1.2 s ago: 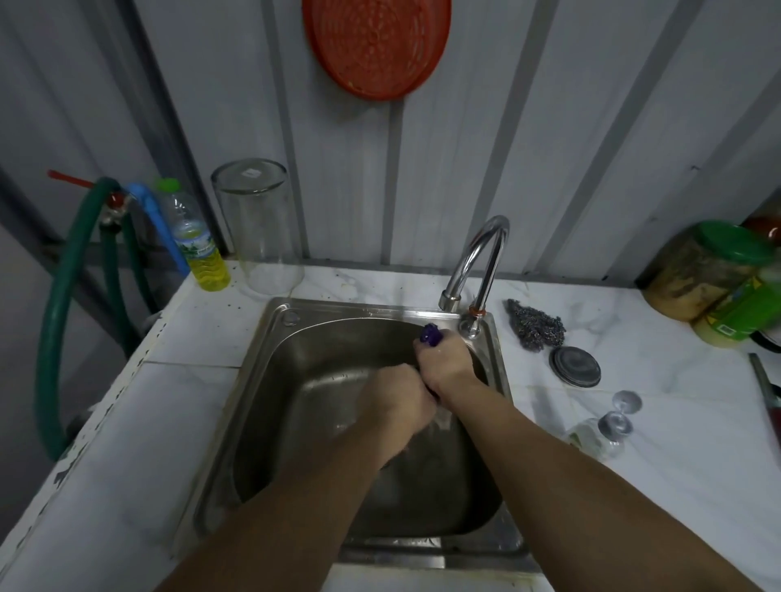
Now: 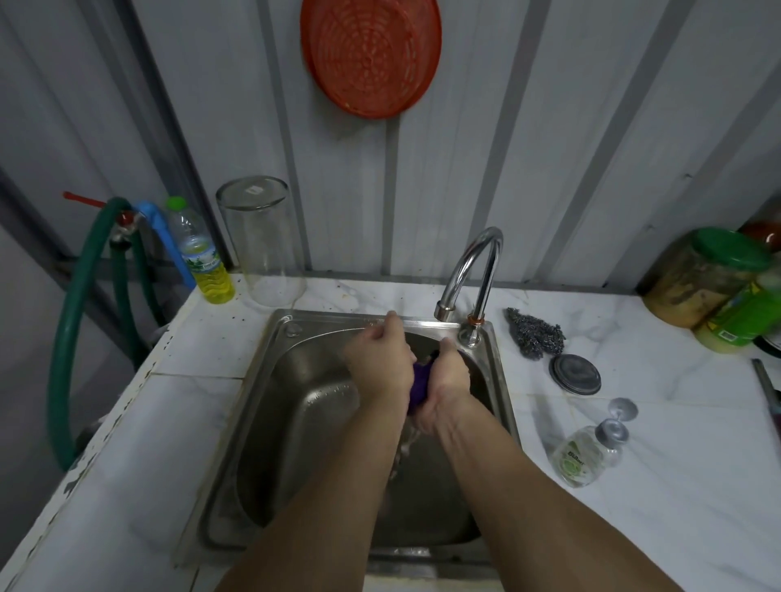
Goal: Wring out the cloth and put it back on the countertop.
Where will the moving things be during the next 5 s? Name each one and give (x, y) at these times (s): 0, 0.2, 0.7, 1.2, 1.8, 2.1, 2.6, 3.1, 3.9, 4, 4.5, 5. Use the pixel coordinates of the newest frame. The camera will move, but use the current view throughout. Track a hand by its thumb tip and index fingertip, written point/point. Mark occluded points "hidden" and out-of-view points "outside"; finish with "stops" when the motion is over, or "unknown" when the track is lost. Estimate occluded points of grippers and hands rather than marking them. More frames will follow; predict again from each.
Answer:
purple cloth: (420, 383) (420, 388) (414, 374) (406, 408) (421, 392) (422, 382) (440, 384) (441, 408) (488, 403) (486, 392) (471, 400) (509, 431)
left hand: (392, 316)/(409, 345) (402, 323)/(414, 356) (383, 357)/(396, 337) (410, 333)/(411, 306) (420, 362)/(423, 338) (417, 343)/(429, 331) (427, 333)/(428, 330) (423, 352)/(402, 348) (464, 395)/(468, 364) (468, 403)/(469, 374) (446, 361)/(465, 371) (486, 428)/(512, 388)
right hand: (433, 338)/(414, 351) (418, 363)/(409, 359) (431, 358)/(426, 344) (414, 360)/(412, 346) (452, 332)/(458, 342) (440, 347)/(436, 335) (473, 330)/(459, 323) (480, 366)/(491, 360) (507, 362)/(486, 327) (507, 353)/(494, 323) (524, 408)/(497, 379) (548, 419)/(539, 385)

